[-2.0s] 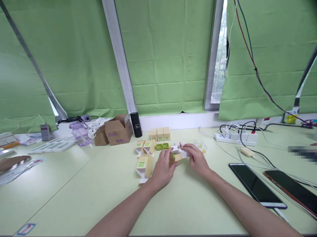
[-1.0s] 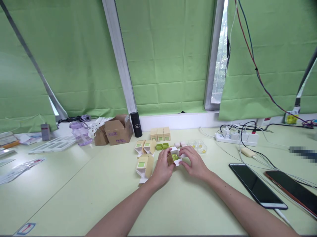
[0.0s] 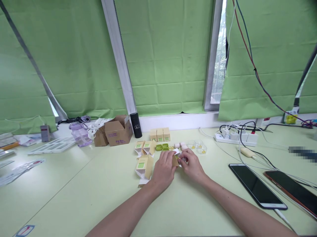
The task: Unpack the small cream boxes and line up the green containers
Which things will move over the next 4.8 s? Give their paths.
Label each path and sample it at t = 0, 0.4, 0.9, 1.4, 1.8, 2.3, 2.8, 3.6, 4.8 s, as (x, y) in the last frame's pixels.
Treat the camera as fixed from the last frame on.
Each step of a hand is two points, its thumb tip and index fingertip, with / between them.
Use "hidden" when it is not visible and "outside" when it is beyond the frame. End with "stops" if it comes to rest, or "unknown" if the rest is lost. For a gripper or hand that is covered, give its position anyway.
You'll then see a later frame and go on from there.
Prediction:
small cream box with green label: (174, 160) (172, 158) (173, 156) (168, 153) (165, 151) (166, 150) (164, 149) (169, 150) (177, 148)
green plastic container: (176, 157) (177, 156) (181, 166) (187, 160) (186, 167) (182, 157) (181, 159) (180, 163) (182, 164)
left hand: (174, 166)/(177, 153) (172, 163)/(174, 150) (171, 163)/(177, 151) (166, 159)/(169, 146) (166, 156)/(163, 144) (167, 150)/(160, 142) (163, 149)/(160, 144) (165, 150)/(167, 147) (176, 157)/(173, 148)
right hand: (180, 159)/(180, 161) (181, 153)/(182, 157) (178, 158)/(183, 160) (183, 152)/(187, 156) (188, 163)/(187, 165) (182, 151)/(182, 153) (182, 155)/(180, 157) (178, 156)/(175, 153) (181, 150)/(179, 149)

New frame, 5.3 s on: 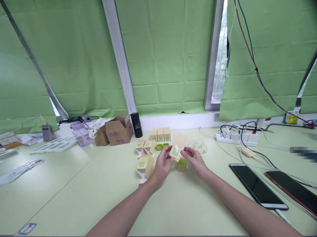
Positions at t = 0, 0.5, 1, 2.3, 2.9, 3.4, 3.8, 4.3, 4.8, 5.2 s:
small cream box with green label: (178, 148) (179, 148) (179, 147) (176, 153) (177, 149) (181, 155) (170, 140) (129, 151) (129, 168) (133, 167)
left hand: (175, 157)/(174, 147) (172, 164)/(173, 147) (171, 155)/(173, 147) (172, 152)/(169, 148) (172, 153)/(171, 150) (171, 160)/(178, 161) (164, 147)/(163, 146) (127, 152)/(123, 157) (129, 166)/(123, 172) (134, 164)/(128, 171)
right hand: (181, 151)/(180, 150) (182, 149)/(180, 150) (182, 149)/(180, 150) (181, 152)/(180, 148) (181, 151)/(181, 150) (188, 149)/(187, 145) (183, 149)/(184, 146) (183, 150)/(183, 148) (181, 152)/(181, 150) (181, 153)/(181, 150)

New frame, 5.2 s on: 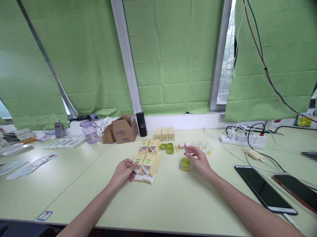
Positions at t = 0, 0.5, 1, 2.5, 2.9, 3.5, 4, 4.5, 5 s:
green plastic container: (186, 162) (186, 162) (184, 161) (187, 150) (186, 151) (183, 153) (181, 154) (181, 155) (173, 151)
clear plastic cover: (185, 167) (185, 167) (184, 166) (187, 154) (189, 154) (185, 155) (183, 157) (183, 157) (185, 151)
left hand: (140, 161)/(134, 167) (141, 162)/(139, 165) (178, 161)/(182, 158) (179, 157)/(178, 149) (178, 154)/(177, 150) (179, 154)/(178, 151) (176, 154)/(176, 154) (175, 155)/(176, 156) (170, 148)/(168, 151)
right hand: (186, 152)/(186, 149) (189, 157)/(186, 151) (184, 169)/(183, 155) (191, 151)/(189, 146) (189, 153)/(191, 145) (184, 159)/(189, 145) (183, 162)/(182, 149) (182, 162)/(182, 148) (188, 155)/(186, 153)

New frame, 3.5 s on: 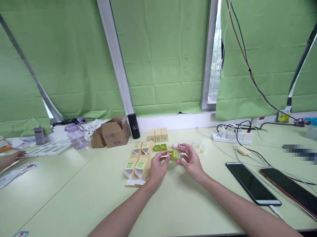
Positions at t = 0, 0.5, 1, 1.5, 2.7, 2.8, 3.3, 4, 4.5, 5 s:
green plastic container: (175, 155) (172, 157) (172, 157) (165, 153) (169, 157) (169, 157) (167, 156) (173, 154) (175, 155) (173, 158)
clear plastic cover: (177, 157) (175, 158) (175, 159) (177, 152) (195, 150) stops
small white insert: hidden hidden hidden (168, 155) hidden hidden (171, 157) (177, 154) (180, 155) (175, 157)
left hand: (171, 155)/(170, 152) (168, 156)/(168, 156) (168, 157)/(168, 158) (162, 150)/(161, 153) (167, 153)/(165, 157) (168, 153)/(165, 157) (167, 155)/(165, 158) (166, 152)/(165, 155) (168, 154)/(166, 155) (172, 156)/(172, 152)
right hand: (176, 160)/(181, 146) (175, 163)/(175, 150) (174, 163)/(174, 150) (180, 156)/(178, 154) (196, 151)/(193, 150) (196, 151)/(192, 147) (180, 160)/(172, 153) (176, 158)/(175, 151) (176, 161)/(181, 153) (174, 163)/(176, 154)

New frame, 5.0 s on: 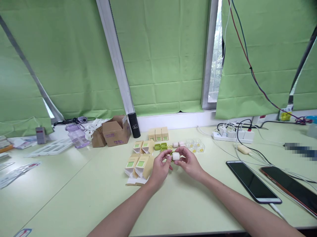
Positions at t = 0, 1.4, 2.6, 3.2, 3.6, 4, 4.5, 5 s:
green plastic container: (174, 157) (172, 157) (170, 152) (169, 152) stops
small white insert: (176, 156) (176, 156) (185, 146) (186, 145) (185, 142) hidden hidden hidden
left hand: (173, 155)/(172, 151) (174, 157)/(173, 152) (172, 155)/(168, 147) (170, 154)/(166, 147) stops
right hand: (174, 161)/(176, 153) (176, 159)/(172, 154) (188, 144)/(185, 146) (185, 146)/(186, 142) (182, 146)/(182, 138) (180, 150)/(175, 147) stops

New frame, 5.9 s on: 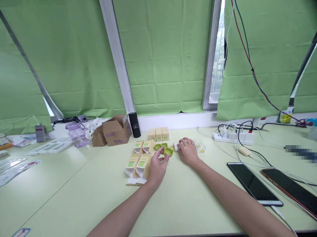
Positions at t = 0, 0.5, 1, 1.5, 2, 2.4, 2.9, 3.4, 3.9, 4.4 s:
green plastic container: (168, 151) (168, 152) (170, 153) (173, 154) (175, 154) (175, 154) (176, 154) (176, 155) stops
left hand: (169, 154)/(165, 147) (170, 155)/(165, 148) (173, 158)/(167, 150) (175, 159)/(170, 152) (174, 155)/(171, 153) (172, 154)/(169, 154) (172, 155)/(169, 152) (172, 157)/(172, 154) (171, 157)/(172, 157) (172, 157)/(172, 156)
right hand: (180, 150)/(177, 147) (182, 149)/(178, 147) (173, 163)/(175, 152) (175, 162)/(176, 149) (176, 159)/(176, 149) (175, 159)/(176, 149) (175, 160)/(176, 150) (175, 160)/(174, 149) (174, 162)/(172, 151) (173, 162)/(172, 151)

